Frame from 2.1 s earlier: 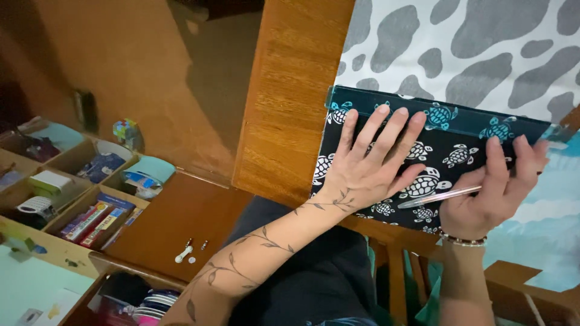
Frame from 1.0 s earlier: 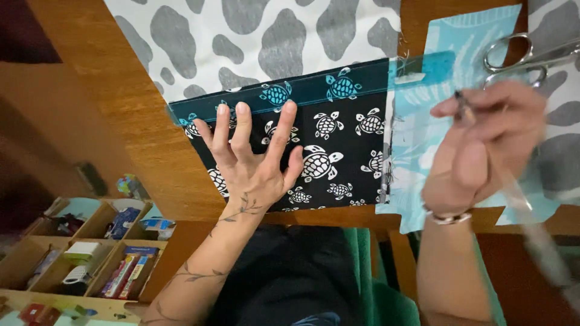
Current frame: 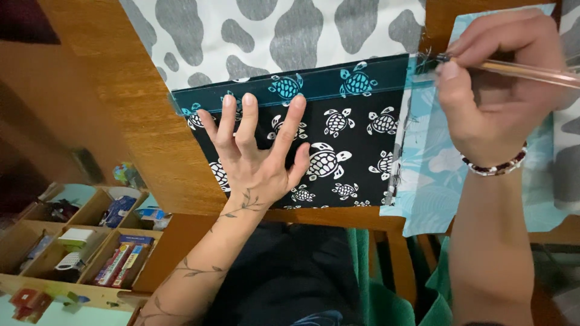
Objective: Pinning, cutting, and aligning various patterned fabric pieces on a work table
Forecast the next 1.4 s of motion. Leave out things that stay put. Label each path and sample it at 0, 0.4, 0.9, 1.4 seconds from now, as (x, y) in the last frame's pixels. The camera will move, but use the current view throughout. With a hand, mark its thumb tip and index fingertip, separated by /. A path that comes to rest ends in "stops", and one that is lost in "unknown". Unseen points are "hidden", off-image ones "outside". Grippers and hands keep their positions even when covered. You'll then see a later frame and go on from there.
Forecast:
orange ballpoint pen: (517, 71) (506, 84) stops
right hand: (448, 59)/(468, 53) (430, 68)/(449, 60) (434, 65)/(450, 62) (434, 71)/(454, 60)

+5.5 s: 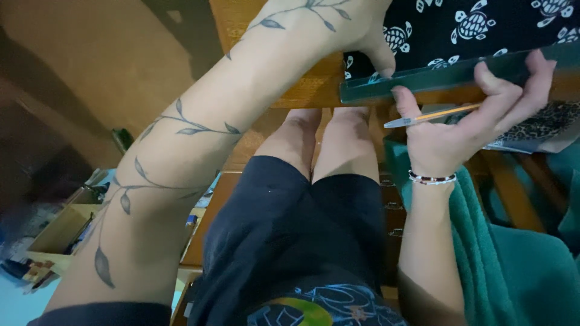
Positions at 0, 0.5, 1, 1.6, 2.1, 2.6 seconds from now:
translucent blue ruler: (485, 72) (492, 72) (507, 73) (515, 70) (515, 71) (506, 71)
orange ballpoint pen: (446, 113) (447, 113) (435, 122) (433, 122) (491, 133) outside
right hand: (397, 76)/(473, 73) (398, 80)/(474, 77) (395, 92)/(466, 76) (398, 93)/(470, 73) (494, 90)/(543, 79) outside

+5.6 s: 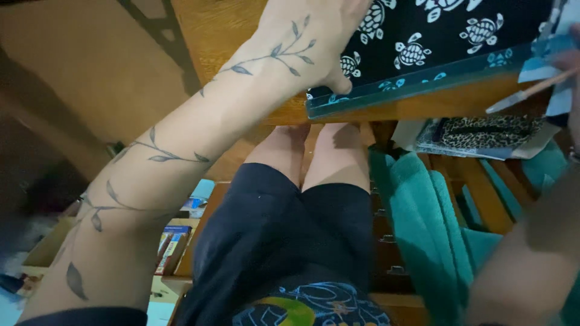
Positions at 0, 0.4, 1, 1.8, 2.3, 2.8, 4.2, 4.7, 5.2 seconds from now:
translucent blue ruler: (451, 75) (463, 58) (475, 55) (467, 58) (466, 59) (464, 61) (470, 59) (471, 58) (483, 63)
orange ballpoint pen: hidden (522, 76) outside outside outside outside outside outside outside

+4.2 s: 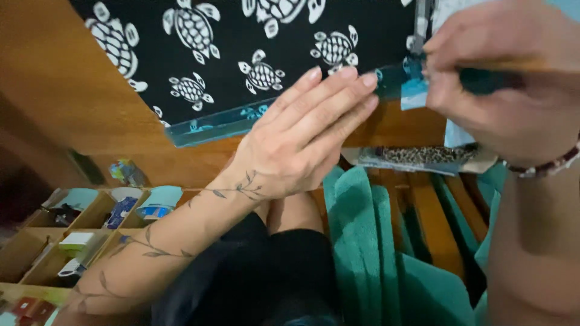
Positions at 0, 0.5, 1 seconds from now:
translucent blue ruler: (343, 94) (337, 96) (372, 95)
orange ballpoint pen: (512, 65) (518, 128) (485, 108)
left hand: (335, 126)/(374, 97) (340, 128)/(374, 97) (316, 101)/(327, 75)
right hand: (422, 71)/(428, 63) (477, 76)/(461, 74) (446, 70)/(460, 52)

